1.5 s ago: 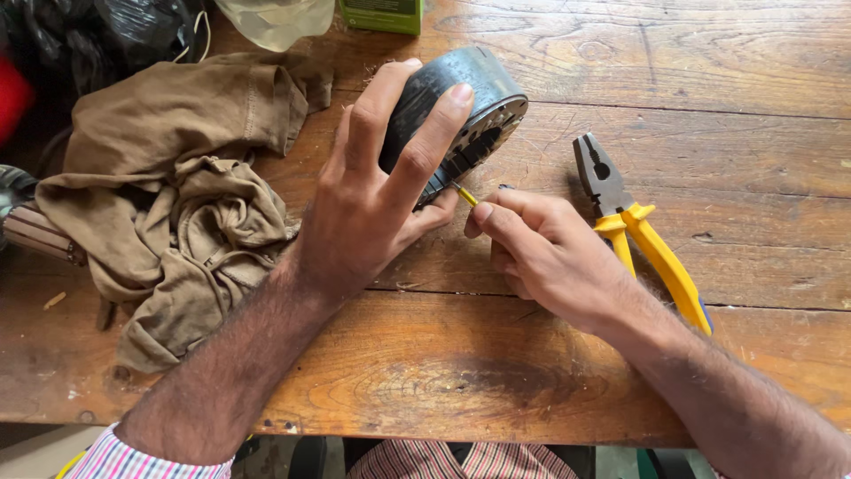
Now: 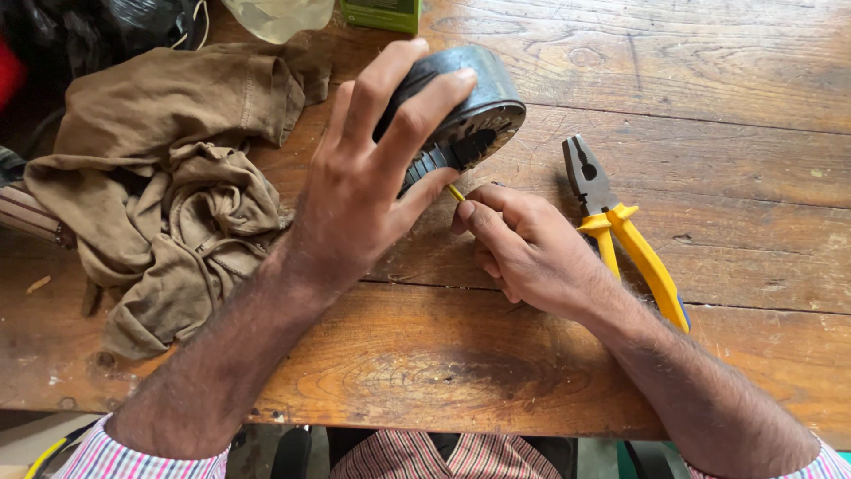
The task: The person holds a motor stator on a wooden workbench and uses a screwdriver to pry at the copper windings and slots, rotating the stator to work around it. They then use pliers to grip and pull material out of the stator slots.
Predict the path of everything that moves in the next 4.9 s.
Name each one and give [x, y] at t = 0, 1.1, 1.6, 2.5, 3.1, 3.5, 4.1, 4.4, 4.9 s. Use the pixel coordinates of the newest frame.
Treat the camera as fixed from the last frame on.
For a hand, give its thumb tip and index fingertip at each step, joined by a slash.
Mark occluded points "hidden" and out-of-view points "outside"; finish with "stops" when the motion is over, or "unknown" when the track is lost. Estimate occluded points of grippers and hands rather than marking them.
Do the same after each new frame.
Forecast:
left hand: [463, 176]/[465, 80] [438, 183]/[444, 84] [447, 152]/[454, 77] [427, 124]/[461, 46] [457, 151]/[472, 40] [425, 179]/[469, 65] [417, 174]/[463, 69] [432, 172]/[468, 69] [438, 162]/[459, 82]

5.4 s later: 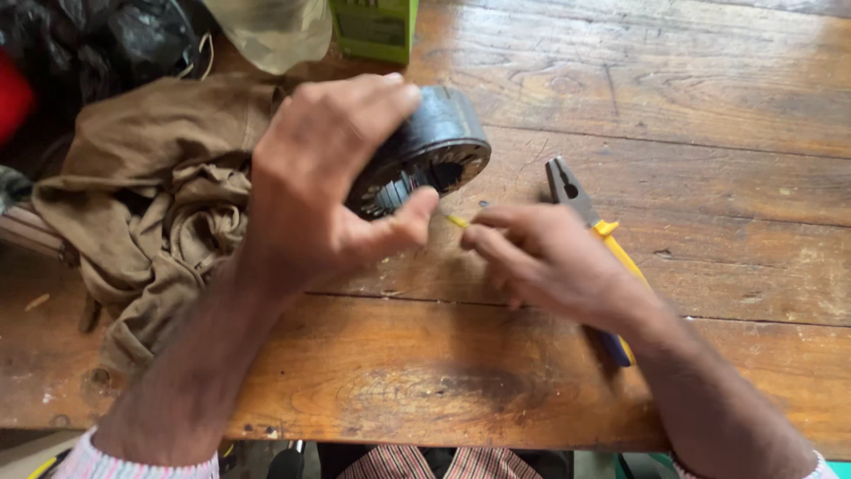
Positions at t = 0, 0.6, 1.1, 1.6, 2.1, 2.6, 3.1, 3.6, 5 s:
dark metal motor stator: [423, 150] [423, 134] [424, 132] [416, 135] [407, 148] [407, 149] [422, 144] [414, 150] [427, 143]
small yellow screwdriver: [460, 224] [585, 222] stops
left hand: [423, 188]/[400, 100] [398, 142]/[382, 120] [403, 146]/[377, 116] [402, 146]/[373, 126] [389, 161]/[395, 139] [388, 146]/[407, 115] [367, 91]/[389, 85] [418, 135]/[432, 116] [430, 107]/[425, 117]
right hand: [470, 234]/[460, 250] [418, 218]/[426, 182] [424, 197]/[424, 171] [409, 194]/[427, 186] [416, 176]/[426, 178] [433, 230]/[411, 184] [444, 229]/[422, 187] [442, 230]/[420, 185] [450, 232]/[430, 187]

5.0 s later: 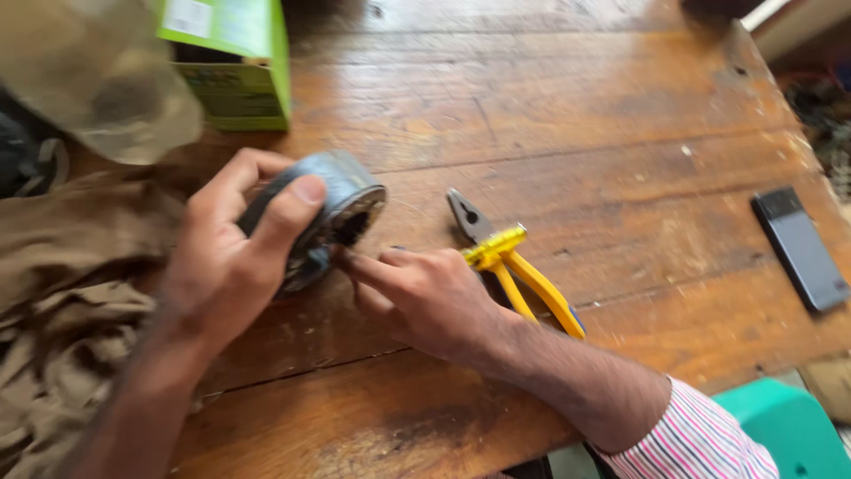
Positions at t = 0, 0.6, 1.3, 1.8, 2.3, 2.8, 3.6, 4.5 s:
small yellow screwdriver: [491, 247] [488, 259] [394, 273] [397, 267] [405, 265] [366, 261] [390, 279] [370, 277]
left hand: [310, 188]/[313, 189] [314, 186]/[307, 219] [300, 194]/[307, 207] [300, 193]/[313, 230] [299, 193]/[313, 232] [299, 188]/[321, 225] [295, 186]/[321, 213] [293, 185]/[324, 209]
right hand: [367, 289]/[336, 252] [480, 285]/[469, 253] [374, 286]/[348, 260] [372, 274]/[374, 265] [372, 274]/[385, 271] [373, 268]/[390, 274] [383, 296]/[378, 269] [369, 278]/[356, 257]

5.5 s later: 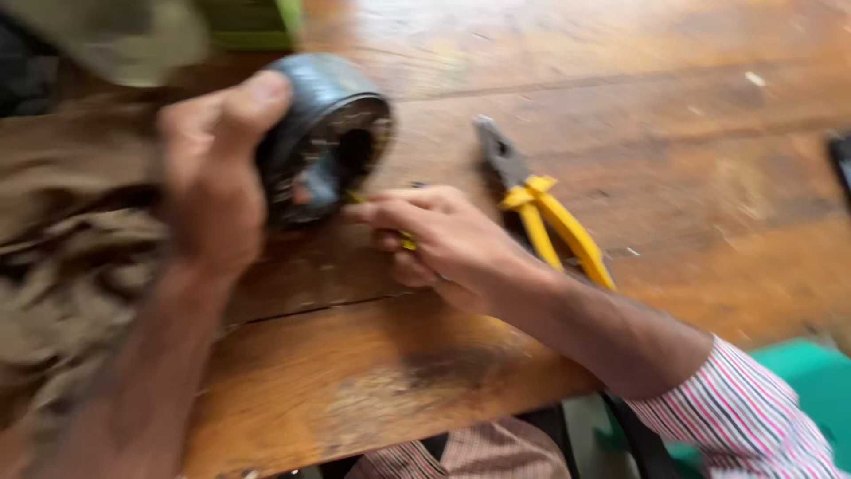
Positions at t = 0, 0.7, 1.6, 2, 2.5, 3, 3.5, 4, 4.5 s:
dark metal motor stator: [319, 140] [321, 141] [303, 146] [308, 142] [305, 144] [328, 141] stops
small yellow screwdriver: [396, 233] [426, 194] [358, 186] [347, 198] [367, 194] [348, 179] [388, 200] [371, 194] [355, 189]
left hand: [257, 88]/[305, 127] [284, 97]/[324, 151] [279, 99]/[321, 153] [287, 99]/[320, 153] [287, 98]/[298, 126] [243, 120]/[259, 61] [280, 146]/[314, 111] [293, 148]/[306, 98] [294, 151]/[304, 96]
right hand: [376, 205]/[352, 215] [403, 202]/[403, 193] [345, 201]/[341, 186] [360, 201]/[351, 171] [348, 200]/[349, 170] [341, 178]/[349, 168] [361, 205]/[357, 166] [369, 192]/[356, 183] [345, 193]/[349, 154]

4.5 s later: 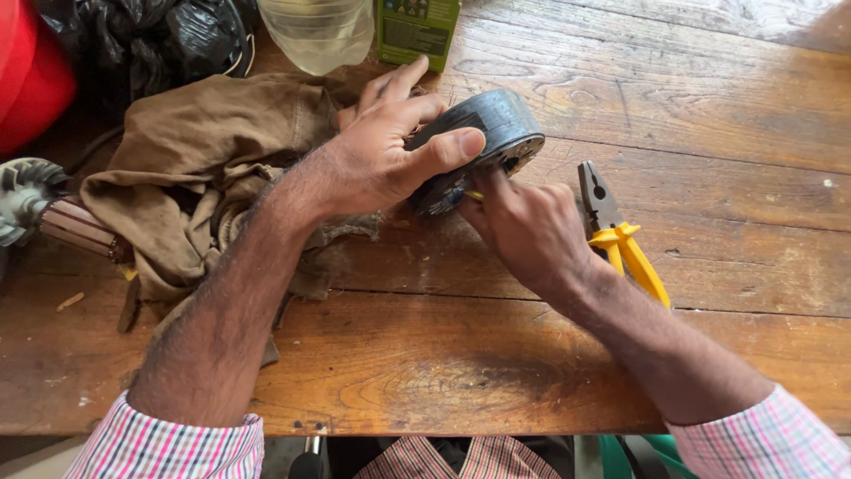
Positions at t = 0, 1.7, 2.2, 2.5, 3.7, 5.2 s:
dark metal motor stator: [476, 146] [471, 146] [475, 147] [473, 150] [515, 131] [473, 122]
small yellow screwdriver: [475, 196] hidden hidden [535, 233] [524, 225] [508, 223]
left hand: [466, 149]/[454, 110] [485, 143]/[474, 140] [465, 148]/[453, 118] [468, 144]/[460, 88] [535, 156]/[520, 78] [466, 82]/[454, 39]
right hand: [465, 197]/[479, 164] [750, 333]/[741, 333] [642, 299]/[645, 301] [499, 235]/[497, 222] [493, 222]/[487, 209] [493, 195]/[469, 208]

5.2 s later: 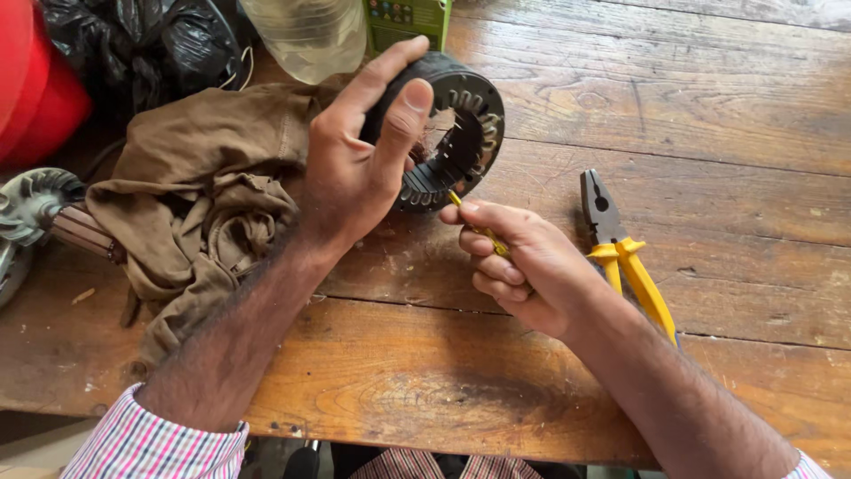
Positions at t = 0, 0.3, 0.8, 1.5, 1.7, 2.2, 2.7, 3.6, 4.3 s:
dark metal motor stator: [439, 133] [453, 131] [457, 136] [482, 147] [490, 153] [490, 150] [491, 150] [495, 153] [471, 151]
small yellow screwdriver: [489, 236] [494, 240] [485, 251] [505, 237] [477, 216] hidden hidden hidden [488, 188]
left hand: [424, 93]/[421, 48] [465, 177]/[434, 52] [457, 198]/[446, 58] [489, 184]/[491, 91] [476, 186]/[484, 104] [484, 184]/[480, 99] [471, 192]/[468, 111] [489, 203]/[476, 108] [434, 150]/[433, 153]
right hand: [473, 207]/[450, 219] [479, 209]/[456, 223] [469, 219]/[445, 232] [477, 223]/[498, 203] [466, 222]/[476, 197] [468, 210]/[468, 206] [453, 202]/[456, 190] [450, 208]/[465, 195] [466, 178]/[477, 182]

